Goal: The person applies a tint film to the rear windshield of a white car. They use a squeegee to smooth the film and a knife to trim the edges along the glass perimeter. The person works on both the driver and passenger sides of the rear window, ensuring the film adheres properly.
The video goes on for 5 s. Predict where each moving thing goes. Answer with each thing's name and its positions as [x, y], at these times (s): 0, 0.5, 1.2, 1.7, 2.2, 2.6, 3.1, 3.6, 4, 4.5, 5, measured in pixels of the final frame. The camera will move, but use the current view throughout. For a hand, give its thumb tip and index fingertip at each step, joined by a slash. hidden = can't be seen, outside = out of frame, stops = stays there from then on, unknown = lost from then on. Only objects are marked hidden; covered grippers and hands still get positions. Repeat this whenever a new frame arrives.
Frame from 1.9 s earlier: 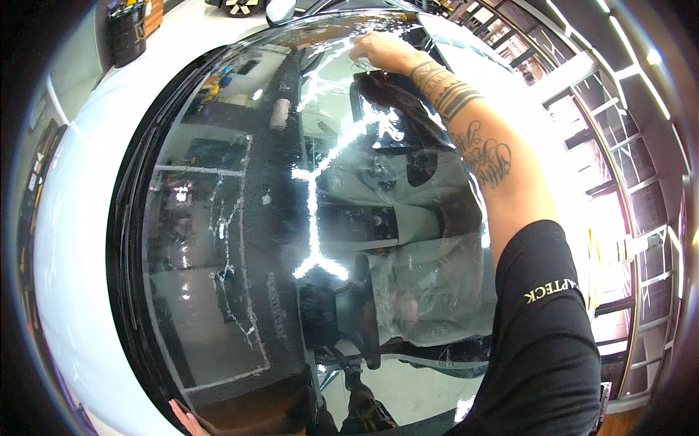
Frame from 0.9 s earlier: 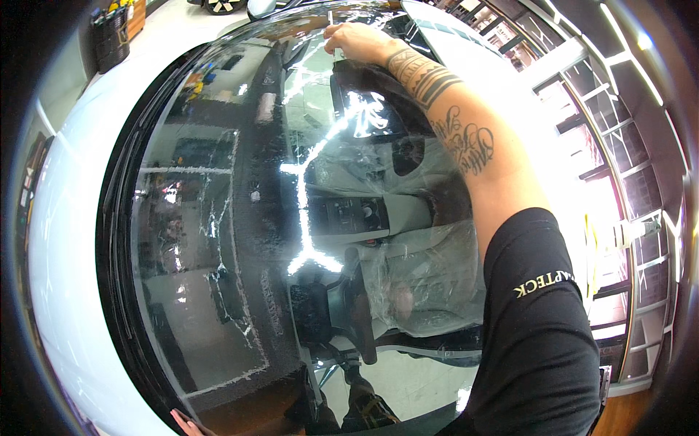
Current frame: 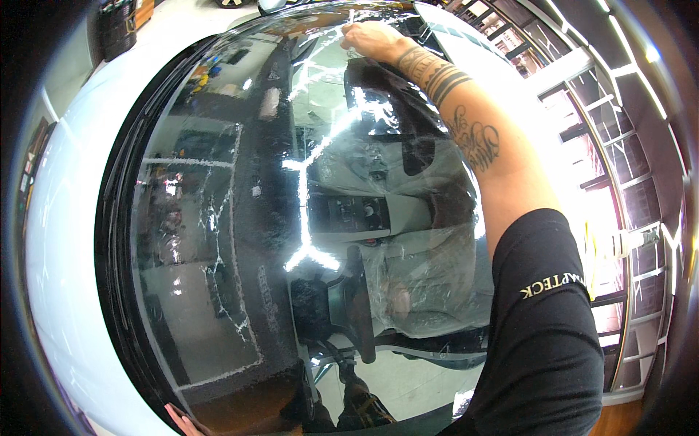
right hand: [352, 44]/[346, 45] [356, 41]/[361, 42] [366, 39]/[368, 38] [367, 44]/[373, 46] [375, 41]/[380, 42] [376, 39]/[381, 42] [386, 38]/[391, 40] [407, 42]/[411, 44] [415, 43]/[419, 44] [406, 38]/[412, 40] [406, 36]/[411, 38]

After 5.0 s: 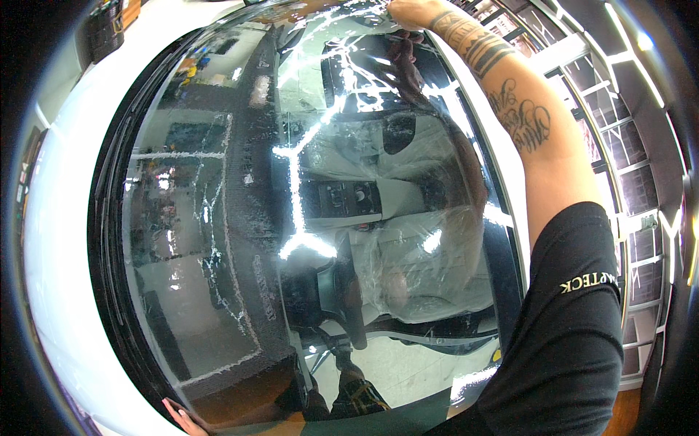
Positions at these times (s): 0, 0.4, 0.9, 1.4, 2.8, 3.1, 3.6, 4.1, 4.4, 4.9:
slim silver utility knife: hidden [412, 4] [408, 7] [408, 7] outside [406, 4] outside [453, 75] [473, 75] [484, 79]
right hand: [392, 17]/[397, 19] [412, 20]/[415, 21] [422, 22]/[425, 21] [423, 23]/[424, 22] [415, 14]/[414, 15] [415, 11]/[418, 13] outside [479, 85]/[466, 73] [485, 91]/[478, 99] [485, 87]/[478, 94]

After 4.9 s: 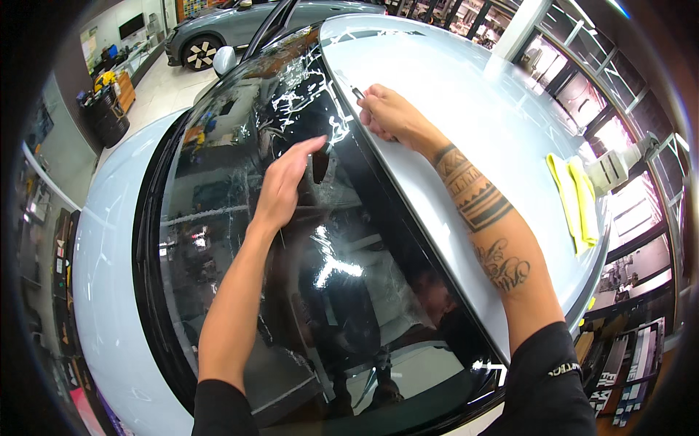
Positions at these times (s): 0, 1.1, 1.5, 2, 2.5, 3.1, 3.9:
slim silver utility knife: [357, 94] [356, 151] [353, 155] [354, 160] [358, 174] [395, 237] [472, 363]
left hand: [304, 157]/[320, 143] [305, 156]/[314, 140] [287, 129]/[308, 120] [317, 131]/[346, 129] [326, 144]/[355, 139] [362, 211]/[394, 199] [461, 375]/[480, 351]
right hand: [360, 99]/[359, 109] [374, 162]/[380, 162] [369, 165]/[375, 165] [365, 170]/[369, 167] [372, 190]/[372, 191] [405, 254]/[408, 253] [480, 381]/[482, 380]

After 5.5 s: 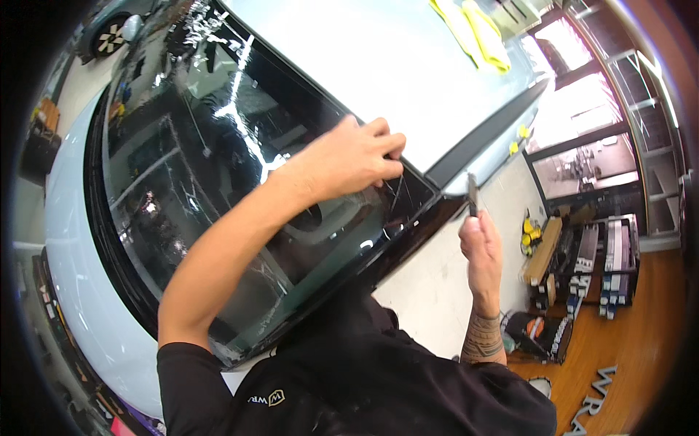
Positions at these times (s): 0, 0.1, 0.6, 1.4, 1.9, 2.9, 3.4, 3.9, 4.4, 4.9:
slim silver utility knife: [473, 196] [495, 187] outside [177, 31] [171, 38] [163, 49] [150, 45] [178, 16] [189, 3] outside
tint film offcut: [289, 93] [280, 75] [261, 45] [273, 55] [198, 93] [201, 62] [203, 47] [211, 32] [219, 16] [227, 11]
left hand: [378, 181]/[382, 172] [392, 156]/[395, 150] [417, 90]/[429, 79] [412, 209]/[400, 223] [283, 247]/[271, 245] [249, 186]/[246, 179] [111, 87]/[126, 77] [156, 80]/[159, 78] [174, 92]/[172, 79] [171, 92]/[168, 80]
right hand: [467, 217]/[457, 231] [495, 196]/[483, 220] [325, 7]/[325, 32] [185, 36]/[205, 35] [155, 122]/[153, 85] [181, 45]/[183, 40] [146, 66]/[170, 48] [186, 24]/[198, 20] [190, 15]/[207, 13] [187, 10]/[191, 13]

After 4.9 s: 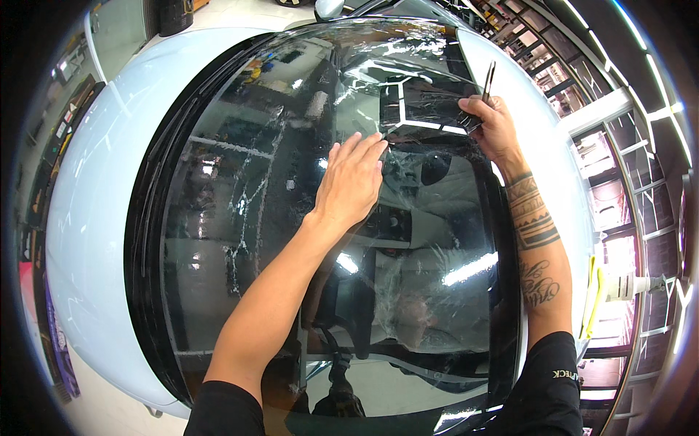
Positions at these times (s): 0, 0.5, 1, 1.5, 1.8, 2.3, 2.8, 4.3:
slim silver utility knife: [488, 83] [553, 96] [586, 57] [452, 119] [427, 144] [409, 148] [409, 150] [398, 154]
tint film offcut: [431, 93] [503, 60] outside [61, 288] [117, 360] [134, 391] stops
left hand: [376, 164]/[382, 143] [371, 160]/[376, 139] [406, 91]/[419, 74] [58, 302]/[56, 289] [113, 369]/[115, 368] [134, 387]/[138, 386] [134, 400]/[140, 400] [137, 399]/[145, 401]
right hand: [467, 98]/[466, 105] [555, 88]/[554, 99] [581, 26]/[572, 40] [471, 146]/[460, 139] [447, 159]/[440, 166] [434, 162]/[434, 160] [430, 161]/[434, 163] [411, 169]/[413, 174]

